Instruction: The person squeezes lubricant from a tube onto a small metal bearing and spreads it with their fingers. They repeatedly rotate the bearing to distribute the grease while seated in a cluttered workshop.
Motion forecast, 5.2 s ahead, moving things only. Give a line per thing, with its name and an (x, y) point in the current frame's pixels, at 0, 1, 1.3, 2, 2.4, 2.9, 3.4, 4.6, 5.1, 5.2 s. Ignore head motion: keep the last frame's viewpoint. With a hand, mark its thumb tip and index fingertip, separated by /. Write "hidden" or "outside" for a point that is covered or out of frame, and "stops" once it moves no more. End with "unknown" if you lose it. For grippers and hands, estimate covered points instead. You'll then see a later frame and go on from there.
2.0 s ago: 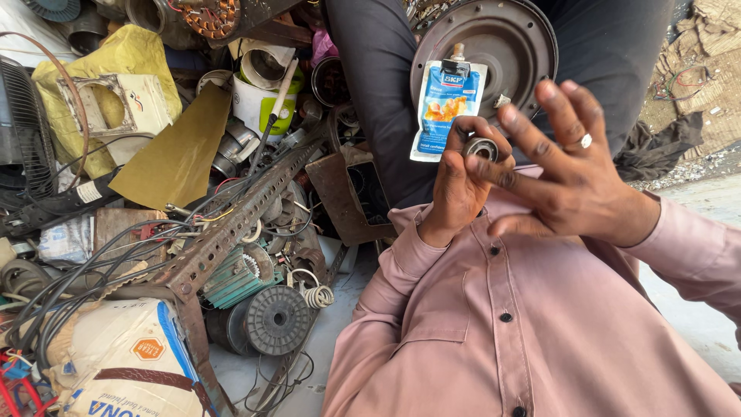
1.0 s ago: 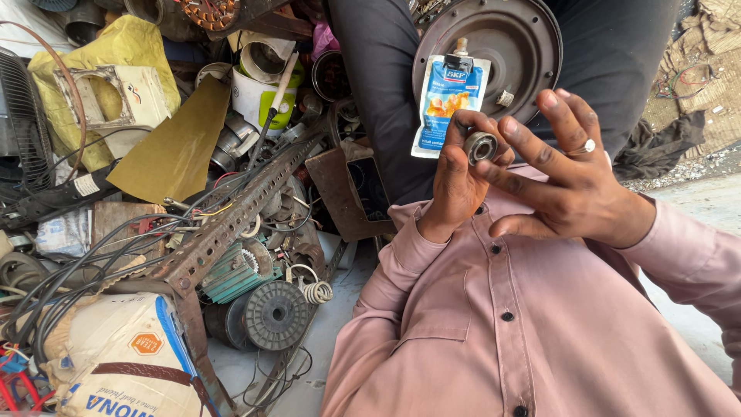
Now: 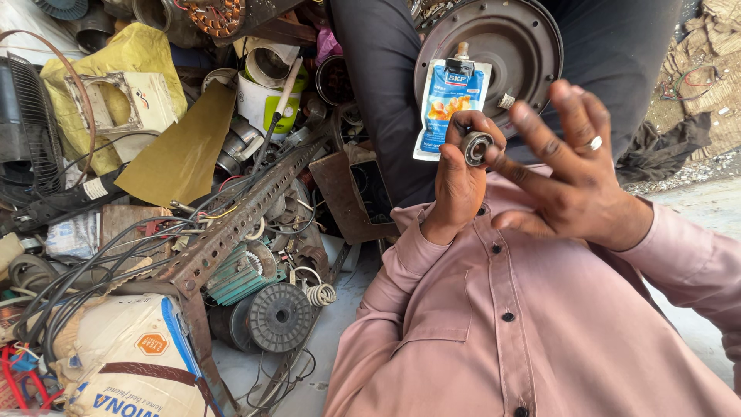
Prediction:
left hand: (438, 153)/(485, 133) (432, 150)/(479, 126) (431, 148)/(481, 127) (435, 155)/(477, 128) (436, 155)/(474, 126) (439, 152)/(473, 124) (438, 154)/(471, 123) (466, 154)/(484, 126) (492, 162)/(489, 135) (497, 164)/(493, 135)
right hand: (492, 223)/(490, 152) (494, 218)/(487, 145) (482, 219)/(468, 153) (488, 207)/(481, 140) (484, 227)/(471, 162) (491, 224)/(483, 155) (495, 211)/(484, 142) (505, 222)/(477, 142) (521, 230)/(487, 151) (517, 226)/(493, 146)

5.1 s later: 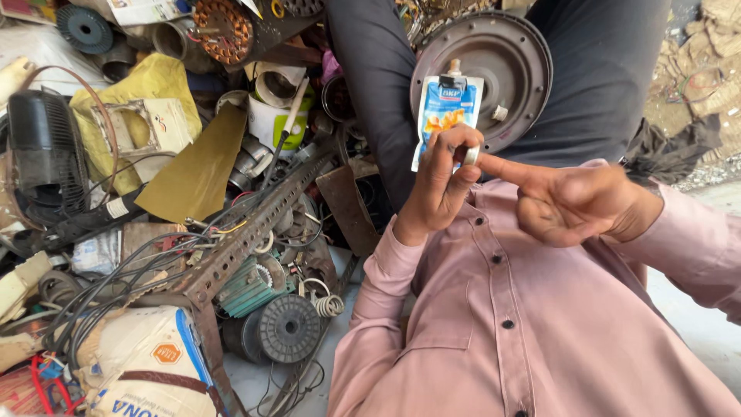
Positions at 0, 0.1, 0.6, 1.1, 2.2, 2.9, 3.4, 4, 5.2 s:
small metal ball bearing: (471, 155) (473, 156) (471, 165) (474, 155) (468, 163) (465, 154) (461, 158) (452, 145) (448, 138)
left hand: (476, 168)/(474, 142) (481, 169)/(478, 142) (462, 177)/(459, 126) (481, 168)/(460, 114) (465, 184)/(464, 144) (448, 169)/(450, 131) (442, 156)/(463, 132) (421, 149)/(442, 116) (447, 142)/(426, 119)
right hand: (511, 233)/(473, 157) (508, 229)/(480, 152) (505, 237)/(471, 155) (498, 233)/(468, 149) (512, 203)/(490, 155) (488, 182)/(503, 135) (463, 183)/(477, 130) (468, 171)/(475, 110) (469, 180)/(466, 131)

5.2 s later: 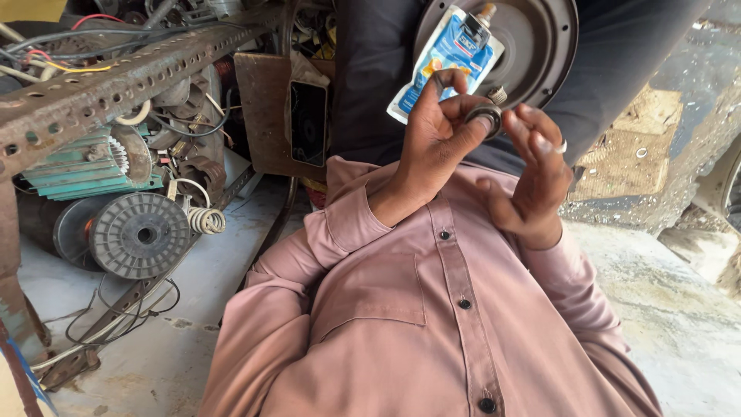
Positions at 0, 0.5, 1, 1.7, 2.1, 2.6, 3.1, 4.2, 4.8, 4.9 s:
small metal ball bearing: (484, 120) (482, 117) (483, 116) (484, 124) (480, 118) (478, 116) (474, 112) (486, 121) (495, 140) (496, 139)
left hand: (483, 124)/(469, 84) (482, 121)/(459, 90) (485, 118)/(459, 91) (490, 127)/(464, 106) (483, 123)/(457, 96) (484, 120)/(456, 98) (481, 117)/(453, 98) (491, 129)/(462, 104) (496, 134)/(478, 142) (496, 136)/(479, 142)
right hand: (482, 178)/(538, 131) (523, 226)/(543, 125) (558, 228)/(574, 108) (524, 205)/(539, 96) (520, 203)/(550, 96) (521, 203)/(536, 99) (529, 217)/(539, 109) (553, 222)/(586, 119) (525, 228)/(589, 116) (527, 262)/(608, 158)

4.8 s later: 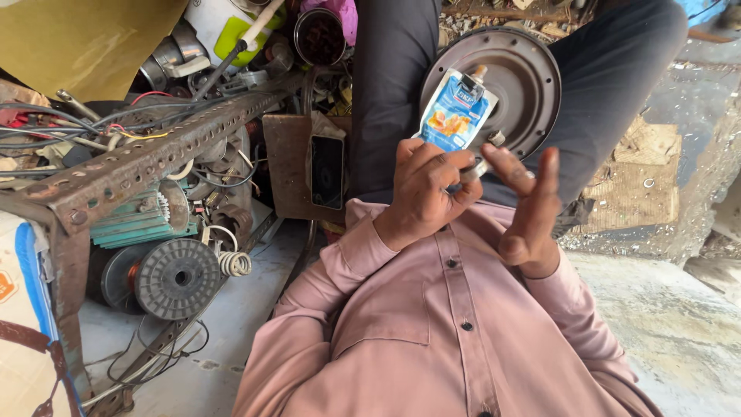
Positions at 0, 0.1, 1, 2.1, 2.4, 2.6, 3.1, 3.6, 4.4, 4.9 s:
small metal ball bearing: (472, 169) (474, 168) (470, 165) (454, 148) (475, 154) (509, 140) (520, 123) (526, 122) stops
blue SKF grease pouch: (454, 118) (454, 118) (454, 118) (454, 118) (454, 118) (454, 118) (449, 122) (452, 148) (470, 185) (469, 195)
left hand: (476, 163)/(457, 171) (476, 165)/(459, 171) (471, 166)/(454, 176) (457, 155)/(427, 140) (478, 163)/(451, 135) (466, 148)/(447, 123) (456, 116)/(426, 85) (451, 134)/(442, 129) (478, 171)/(476, 159) (478, 172)/(479, 166)
right hand: (508, 244)/(552, 144) (515, 274)/(570, 178) (504, 280)/(575, 202) (487, 219)/(542, 160) (469, 175)/(511, 131) (491, 156)/(553, 110) (496, 135)/(548, 96) (517, 177)/(534, 155) (486, 172)/(509, 133) (487, 175)/(508, 136)

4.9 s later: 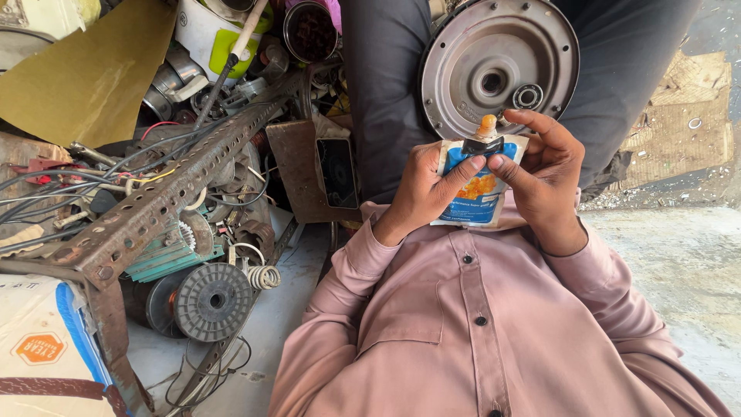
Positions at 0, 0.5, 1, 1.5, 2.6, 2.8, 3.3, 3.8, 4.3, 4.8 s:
small metal ball bearing: (527, 97) (527, 97) (527, 97) (525, 103) (503, 159) (502, 160) (509, 163) (508, 155) (505, 156) (510, 162)
blue SKF grease pouch: (476, 182) (477, 184) (441, 128) (458, 113) (454, 104) stops
left hand: (480, 159)/(482, 151) (481, 164)/(481, 159) (445, 103)/(439, 89) (449, 120)/(428, 87) (479, 159)/(500, 143) (478, 161)/(497, 145) (481, 166)/(500, 152) (482, 169)/(498, 151) (481, 169)/(492, 144) (478, 171)/(498, 151)
right hand: (492, 159)/(510, 113) (487, 170)/(489, 117) (518, 124)/(549, 60) (525, 121)/(537, 51) (498, 219)/(517, 135) (503, 221)/(519, 139) (592, 228)/(526, 147) (634, 202)/(526, 140) (558, 239)/(523, 143) (639, 193)/(532, 129)

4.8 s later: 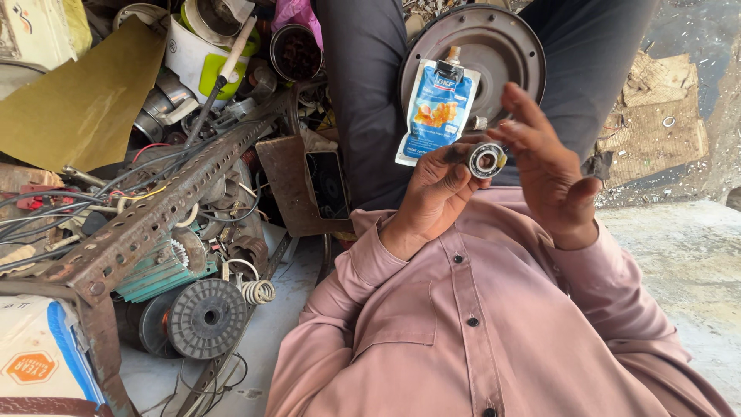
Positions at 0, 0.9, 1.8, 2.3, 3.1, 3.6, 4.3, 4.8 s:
small metal ball bearing: (487, 160) (481, 147) (487, 158) (477, 147) (483, 158) stops
left hand: (459, 170)/(476, 151) (470, 167)/(475, 147) (459, 155)/(482, 144) (453, 150)/(467, 139) (457, 165)/(472, 151) stops
right hand: (606, 181)/(506, 127) (518, 196)/(538, 110) (480, 187)/(519, 100) (507, 240)/(516, 132) (551, 217)/(503, 130) (533, 227)/(487, 148) (549, 232)/(494, 139) (612, 179)/(494, 138)

